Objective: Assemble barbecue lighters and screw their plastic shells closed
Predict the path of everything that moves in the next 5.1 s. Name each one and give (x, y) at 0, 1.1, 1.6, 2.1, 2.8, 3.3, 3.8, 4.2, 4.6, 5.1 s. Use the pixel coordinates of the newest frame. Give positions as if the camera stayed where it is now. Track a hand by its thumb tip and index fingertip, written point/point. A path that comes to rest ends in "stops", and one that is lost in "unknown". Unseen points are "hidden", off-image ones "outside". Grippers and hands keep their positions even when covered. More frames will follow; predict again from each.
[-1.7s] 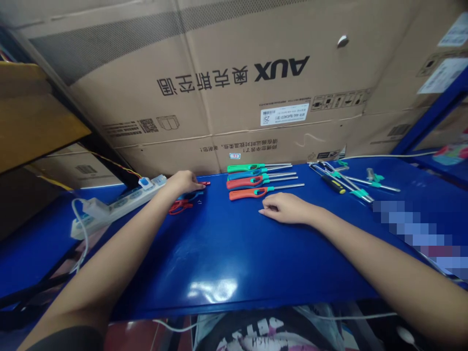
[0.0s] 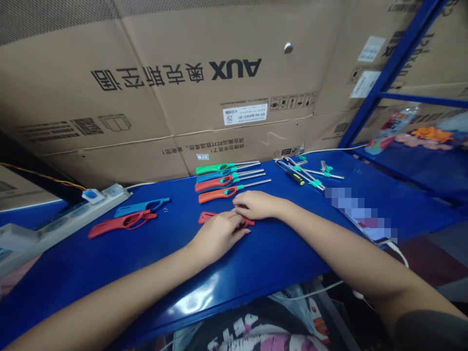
red lighter shell half (inner side up): (225, 217) (218, 219) (221, 213) (220, 202) (228, 234) (226, 235) (224, 230) stops
red lighter shell half (cover): (225, 220) (210, 229) (211, 225) (218, 215) (213, 216) (211, 217) (209, 219) (216, 212) stops
left hand: (246, 231)/(243, 231) (213, 235)/(210, 221) (212, 238)/(211, 219) (209, 223)/(207, 221) (207, 221)/(209, 221) (208, 226)/(214, 222) (203, 232)/(215, 227) (211, 234)/(216, 224) (215, 241)/(219, 225) (215, 239)/(220, 226)
right hand: (236, 211)/(243, 214) (237, 227)/(241, 222) (241, 220)/(245, 221) (237, 198)/(240, 202) (238, 223)/(244, 219) (239, 220)/(239, 217) (235, 220)/(237, 219) (278, 170)/(278, 171) (299, 174)/(302, 169) (302, 176)/(302, 170)

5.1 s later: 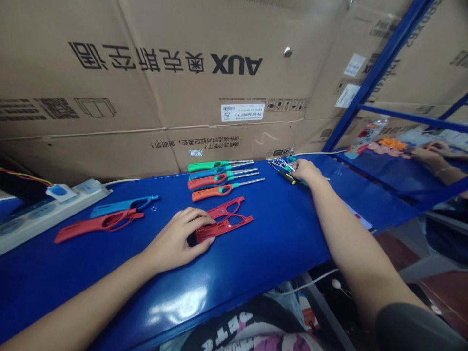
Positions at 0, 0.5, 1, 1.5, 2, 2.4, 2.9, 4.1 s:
red lighter shell half (inner side up): (222, 227) (222, 226) (210, 226) (207, 226) (208, 225) (205, 226) (210, 225) (209, 224)
metal nozzle tube with wires and green collar: (298, 173) (303, 159) (275, 163) (240, 197) (237, 202) (240, 217) (237, 208) (239, 212)
left hand: (211, 238)/(216, 225) (210, 236)/(214, 226) (194, 238)/(202, 228) (203, 236)/(199, 217) (205, 226)/(205, 222) (203, 219)/(205, 222) (202, 214)/(201, 234) (203, 223)/(210, 219)
right hand: (293, 177)/(293, 170) (295, 156)/(295, 155) (267, 163)/(264, 157) (238, 199)/(228, 193) (237, 207)/(225, 203) (239, 226)/(229, 228) (237, 215)/(229, 216) (235, 216)/(226, 215)

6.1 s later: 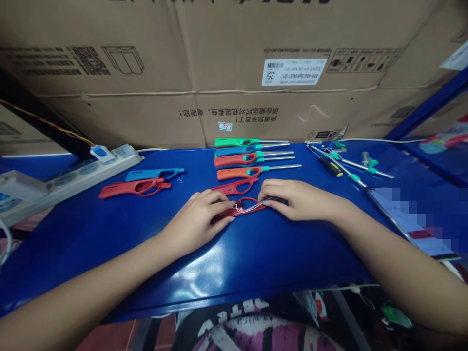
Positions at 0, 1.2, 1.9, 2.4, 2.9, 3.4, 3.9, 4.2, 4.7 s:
metal nozzle tube with wires and green collar: (275, 202) (273, 202) (275, 201) (277, 204) (278, 204) (278, 207) (280, 209) (279, 208) (284, 209)
left hand: (231, 217)/(238, 207) (230, 216)/(233, 208) (232, 217)/(244, 206) (233, 217)/(243, 212) stops
right hand: (266, 204)/(262, 206) (271, 202)/(245, 203) (265, 203)/(258, 199) (266, 208)/(267, 207) (268, 208)/(273, 206) (267, 209)/(277, 215) (269, 210)/(275, 213) (266, 213)/(275, 209) (268, 214)/(280, 206)

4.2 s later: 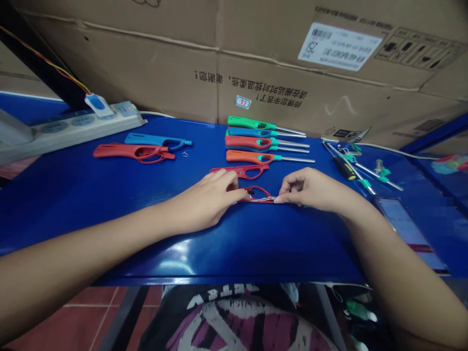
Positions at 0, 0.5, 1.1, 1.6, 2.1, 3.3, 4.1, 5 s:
left hand: (235, 200)/(251, 199) (237, 199)/(252, 199) (237, 202)/(252, 199) (238, 200)/(254, 201) (240, 201)/(254, 201) (232, 211)/(250, 207) stops
right hand: (273, 202)/(282, 201) (275, 203)/(287, 198) (280, 204)/(289, 203) (278, 206)/(289, 205) (273, 203)/(281, 199) (270, 201)/(271, 198) (271, 200)/(273, 201) (280, 200)/(278, 197)

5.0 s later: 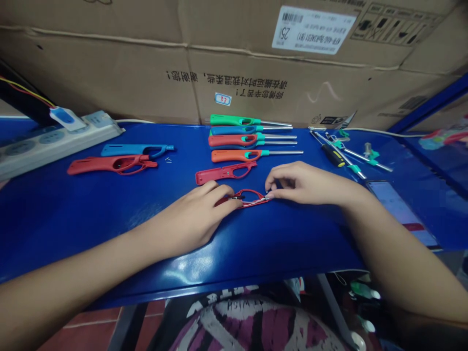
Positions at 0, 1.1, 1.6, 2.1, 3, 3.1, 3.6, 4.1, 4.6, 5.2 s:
small green plastic trigger: (338, 144) (338, 144) (338, 144) (338, 138) (338, 136) (337, 129) (281, 169) (284, 175) (272, 162) (272, 173)
left hand: (224, 213)/(243, 206) (237, 204)/(237, 205) (235, 210)/(235, 209) (234, 210)/(234, 209) (235, 208)/(235, 209) (234, 208)/(235, 209) (232, 207)/(235, 204) (231, 207)/(236, 195) stops
right hand: (269, 197)/(268, 195) (263, 199)/(264, 196) (343, 142)/(340, 140) (333, 146)/(337, 141) (336, 140)/(335, 136) (338, 133)/(333, 129) (281, 173)/(284, 167) (277, 165)/(275, 169) (282, 169)/(285, 174) (275, 167)/(281, 175)

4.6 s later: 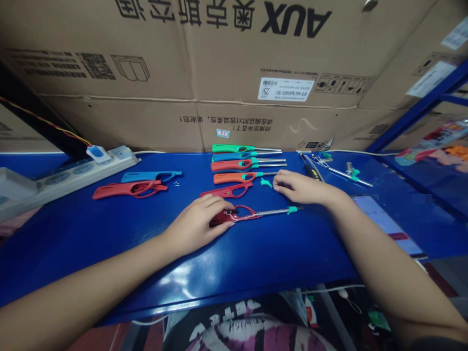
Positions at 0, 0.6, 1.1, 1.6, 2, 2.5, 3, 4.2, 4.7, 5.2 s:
small green plastic trigger: (266, 182) (267, 191) (268, 192) (263, 192) (244, 207) (239, 211) (237, 212) (235, 214) (235, 217) (235, 219)
left hand: (232, 222)/(235, 212) (233, 223)/(236, 212) (234, 222)/(236, 213) (233, 222)/(235, 212) (234, 223)/(235, 213) (235, 223)/(235, 213) (234, 224)/(233, 214) (236, 224)/(235, 213) (238, 224)/(237, 214) (233, 222)/(230, 220)
right hand: (275, 188)/(278, 192) (269, 186)/(275, 193) (267, 186)/(270, 193) (267, 198)/(270, 197) (256, 210)/(255, 211) (248, 214)/(249, 215) (247, 213)/(250, 214) (247, 216)/(248, 220) (245, 223)/(245, 211) (248, 230)/(249, 222)

